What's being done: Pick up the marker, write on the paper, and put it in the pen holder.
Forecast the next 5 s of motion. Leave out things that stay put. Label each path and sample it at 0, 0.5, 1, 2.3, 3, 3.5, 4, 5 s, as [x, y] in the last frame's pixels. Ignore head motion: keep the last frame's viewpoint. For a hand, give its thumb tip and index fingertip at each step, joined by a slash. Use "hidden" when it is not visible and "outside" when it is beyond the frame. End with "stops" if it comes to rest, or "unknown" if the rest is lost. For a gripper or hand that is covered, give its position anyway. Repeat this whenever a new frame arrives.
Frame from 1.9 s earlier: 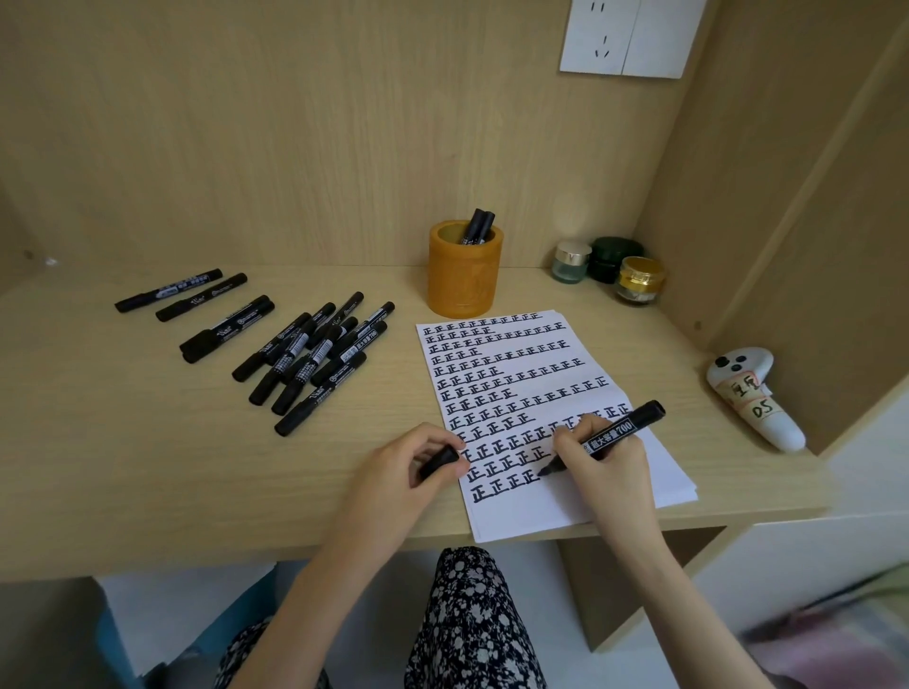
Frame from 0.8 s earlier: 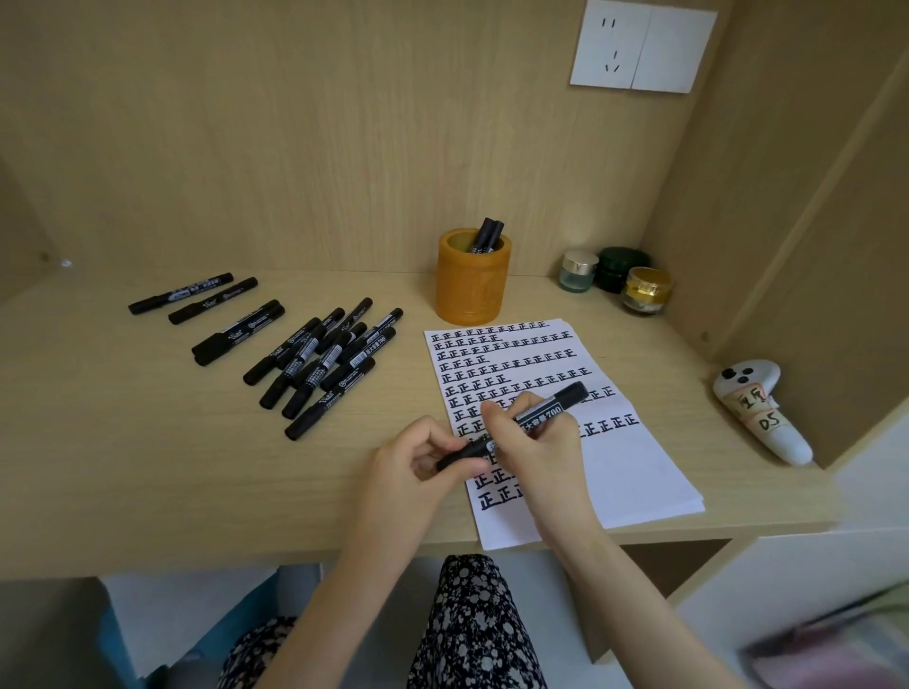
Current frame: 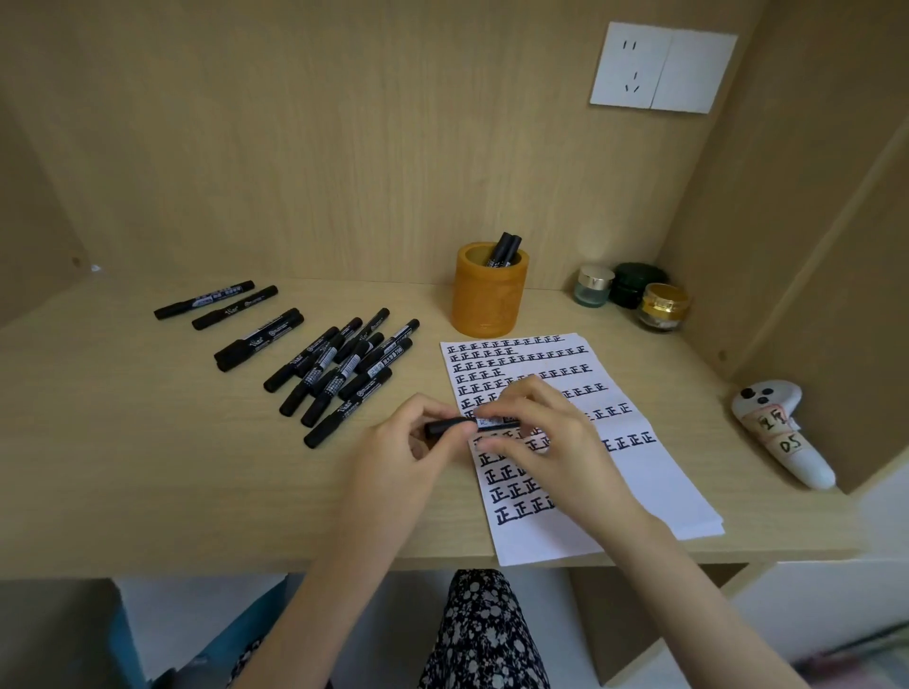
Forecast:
black marker: [480, 425] [516, 271] [500, 236] hidden hidden hidden hidden hidden
black marker: [348, 408] [348, 408] [354, 384] [470, 407] [507, 433] [631, 442] [640, 462] [639, 463]
left hand: [476, 426]/[468, 419] [394, 407]/[397, 389] [363, 419]/[365, 394] [452, 432]/[455, 410] [498, 456]/[501, 463] [482, 472]/[488, 450] [490, 496]/[498, 476] [489, 494]/[496, 477]
right hand: [475, 438]/[473, 411] [512, 261]/[542, 222] [503, 228]/[513, 201] [463, 393]/[470, 421] [495, 414]/[489, 444] [613, 425]/[581, 433] [585, 446]/[600, 478] [590, 446]/[601, 480]

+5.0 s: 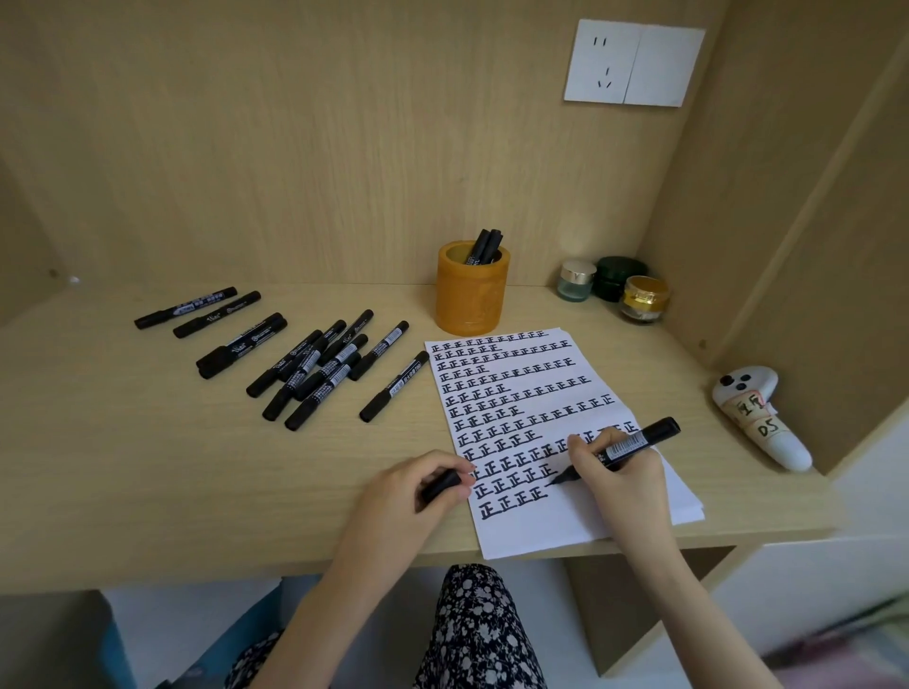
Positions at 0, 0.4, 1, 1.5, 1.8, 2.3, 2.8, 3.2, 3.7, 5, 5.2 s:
black marker: [615, 452] [614, 453] [609, 452] [613, 455] [616, 453] [629, 448] [577, 426] [517, 436] [505, 430] [503, 246] [497, 218]
left hand: [473, 489]/[480, 472] [473, 489]/[480, 471] [473, 488]/[480, 471] [472, 489]/[479, 470] [472, 491]/[479, 471] [474, 487]/[481, 470] [475, 481]/[452, 452] [484, 482]/[461, 459] [482, 472]/[465, 461] [401, 397]/[386, 373] [390, 397]/[380, 377]
right hand: [572, 437]/[584, 471] [572, 449]/[594, 473] [567, 440]/[582, 470] [566, 448]/[589, 475] [573, 450]/[595, 474] [582, 435]/[604, 469] [537, 402]/[574, 440] [492, 406]/[519, 440] [471, 409]/[498, 439] [502, 233]/[517, 217] [502, 209]/[521, 190]

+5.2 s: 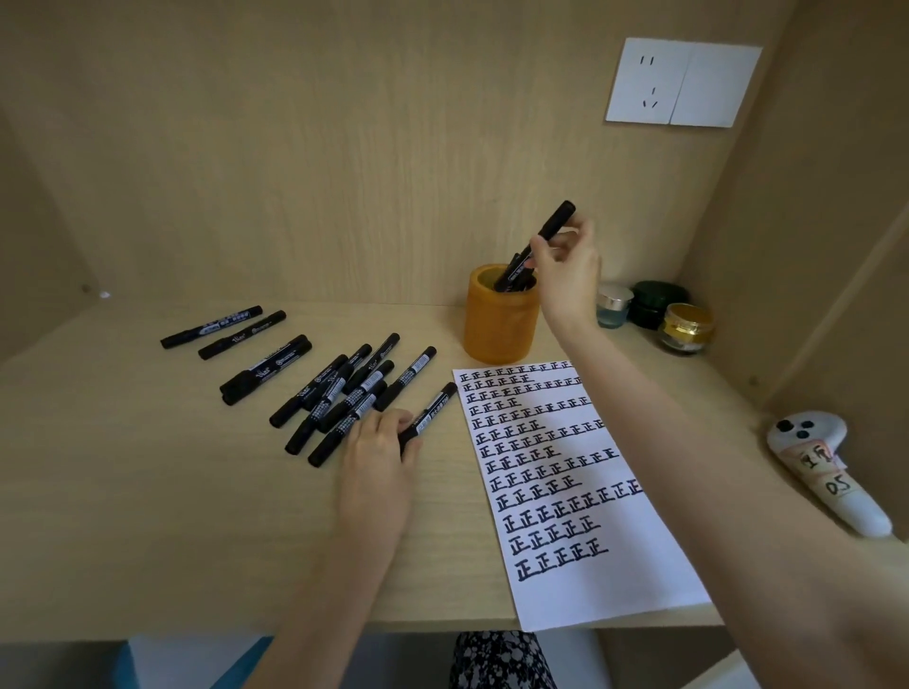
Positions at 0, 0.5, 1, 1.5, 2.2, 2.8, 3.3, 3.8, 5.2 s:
black marker: [535, 246] [513, 270] hidden hidden hidden hidden hidden hidden hidden
black marker: [426, 416] [414, 388] [441, 383] [508, 457] [551, 492] [671, 487] [687, 504] stops
left hand: [417, 433]/[408, 410] [392, 415]/[393, 395] [421, 414]/[429, 397] [492, 473]/[505, 503] [532, 512]/[546, 537] [522, 534]/[525, 488] [521, 544]/[532, 520] stops
right hand: [541, 236]/[562, 216] [518, 254]/[521, 241] [487, 318]/[474, 341] [487, 427]/[502, 460] [528, 454]/[538, 487] [653, 455]/[635, 446] [623, 479]/[641, 524] [631, 489]/[642, 526] [638, 493]/[659, 530]

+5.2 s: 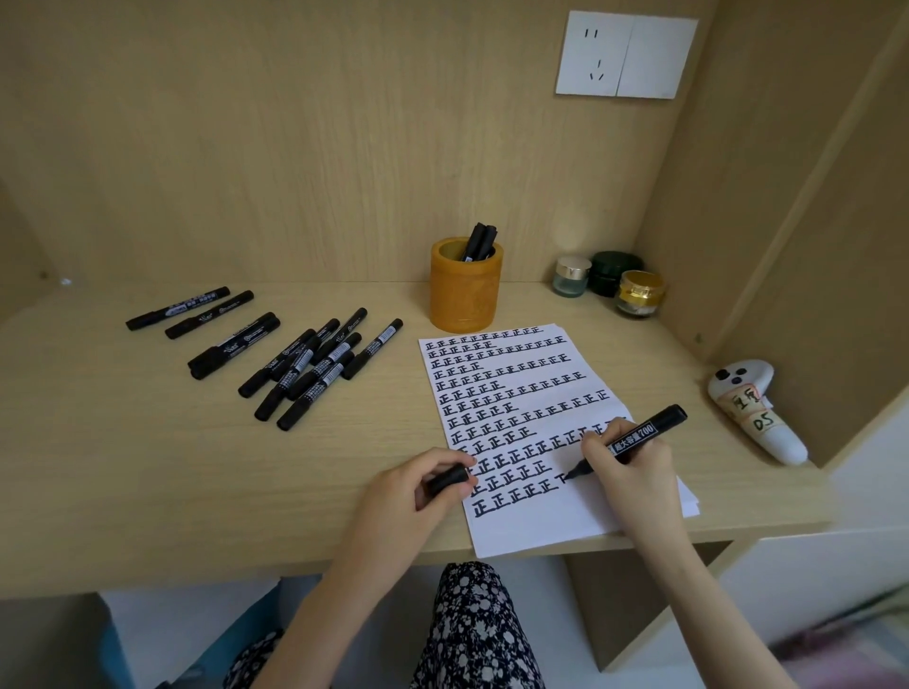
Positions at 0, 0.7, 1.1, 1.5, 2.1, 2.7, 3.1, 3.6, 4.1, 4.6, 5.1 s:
black marker: [625, 442] [622, 445] [621, 446] [631, 443] [598, 419] [520, 433] [508, 426] [466, 412] [489, 253] [471, 219] [470, 239]
left hand: [474, 484]/[482, 463] [477, 485]/[484, 462] [475, 485]/[481, 462] [477, 485]/[483, 464] [478, 482]/[475, 445] [495, 473]/[477, 458] [486, 465]/[474, 454] [456, 415]/[454, 405] [381, 369]/[385, 353] [371, 361]/[373, 340] [371, 363]/[376, 346]
right hand: [586, 437]/[603, 468] [583, 444]/[600, 468] [581, 442]/[599, 470] [593, 443]/[612, 465] [559, 389]/[573, 427] [490, 408]/[516, 443] [474, 406]/[502, 440] [464, 422]/[469, 400] [486, 246]/[498, 231] [475, 220]/[485, 173] [462, 248]/[466, 203]

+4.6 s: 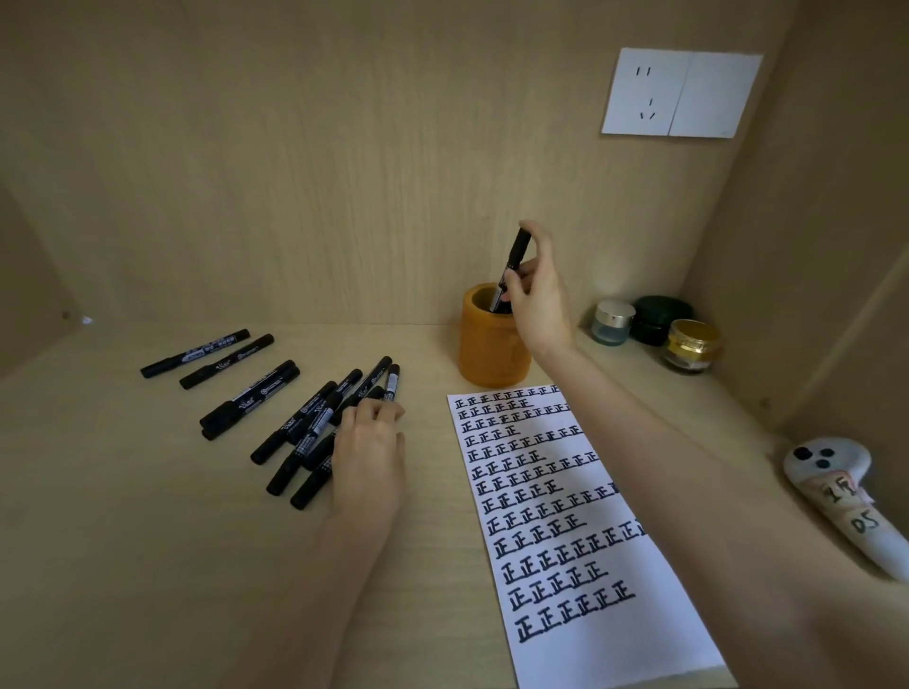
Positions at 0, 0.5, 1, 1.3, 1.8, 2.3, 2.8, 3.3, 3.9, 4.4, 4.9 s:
black marker: [510, 269] [507, 289] hidden hidden hidden hidden hidden hidden hidden hidden hidden
black marker: [391, 392] [407, 402] [477, 402] [518, 455] [570, 514] [715, 520] [736, 557] [725, 559] stops
left hand: [396, 424]/[399, 399] [396, 426]/[402, 406] [448, 444]/[452, 420] [512, 487]/[511, 464] [546, 528]/[562, 556] [510, 549]/[533, 524] [520, 593]/[521, 565] stops
right hand: [514, 270]/[527, 220] [498, 298]/[503, 249] [486, 376]/[484, 389] [495, 424]/[502, 441] [534, 481]/[538, 504] [678, 477]/[686, 510] [648, 517]/[677, 566] [649, 524]/[660, 565] [656, 525]/[672, 568] [657, 536]/[681, 576] [658, 528]/[674, 572]

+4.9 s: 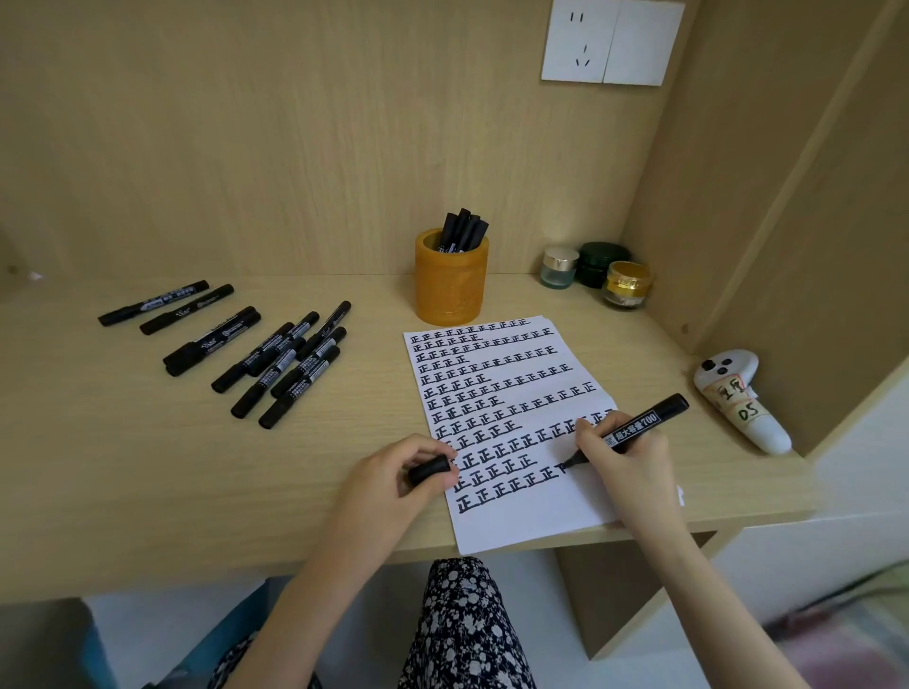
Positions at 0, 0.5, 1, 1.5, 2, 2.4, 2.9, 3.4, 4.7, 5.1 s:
black marker: [625, 432] [624, 433] [630, 432] [611, 409] [508, 418] [492, 422] [462, 401] [456, 346] [436, 226] hidden
left hand: [459, 476]/[464, 455] [459, 474]/[464, 455] [461, 477]/[465, 456] [468, 466]/[470, 433] [474, 464]/[452, 441] [477, 464]/[453, 459] [437, 421]/[429, 411] [438, 350]/[429, 340] [352, 361]/[357, 348] [323, 395]/[319, 365]
right hand: [579, 423]/[591, 455] [577, 428]/[591, 457] [588, 429]/[602, 452] [568, 386]/[569, 415] [482, 391]/[509, 433] [465, 407]/[478, 431] [480, 364]/[502, 355] [441, 350]/[448, 334] [441, 236]/[438, 194] [444, 308]/[433, 297]

